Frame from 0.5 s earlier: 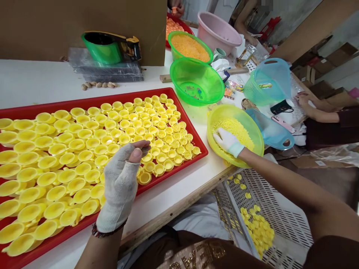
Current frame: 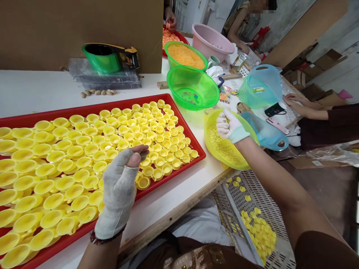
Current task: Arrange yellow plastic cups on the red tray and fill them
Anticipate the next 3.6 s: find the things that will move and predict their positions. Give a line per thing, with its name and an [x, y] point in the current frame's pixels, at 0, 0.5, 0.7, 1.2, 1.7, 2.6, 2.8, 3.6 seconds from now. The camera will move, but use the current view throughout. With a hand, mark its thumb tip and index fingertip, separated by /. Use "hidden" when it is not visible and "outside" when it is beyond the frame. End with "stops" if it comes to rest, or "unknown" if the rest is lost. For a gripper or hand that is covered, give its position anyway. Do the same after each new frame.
handful of yellow pellets: [223, 124] [174, 113] [177, 112] [174, 109] [170, 106] hidden hidden hidden
right hand: [222, 109]/[224, 117] [178, 91]/[176, 104] [181, 90]/[179, 103] [179, 87]/[176, 100] [172, 84]/[170, 96] [189, 68]/[183, 84] [214, 110]/[218, 117] [220, 123]/[222, 133]

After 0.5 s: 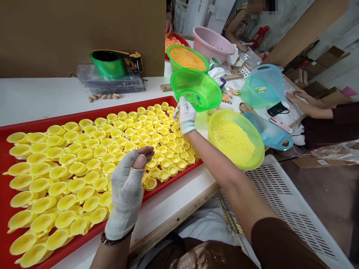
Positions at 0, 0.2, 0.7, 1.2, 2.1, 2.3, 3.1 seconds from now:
handful of yellow pellets: [178, 115] [181, 113] [178, 111] [174, 108] hidden hidden hidden
right hand: [182, 93]/[179, 106] [185, 92]/[182, 105] [183, 89]/[180, 102] [176, 86]/[173, 98] [193, 70]/[186, 86] [217, 110]/[222, 118] [223, 124]/[226, 133]

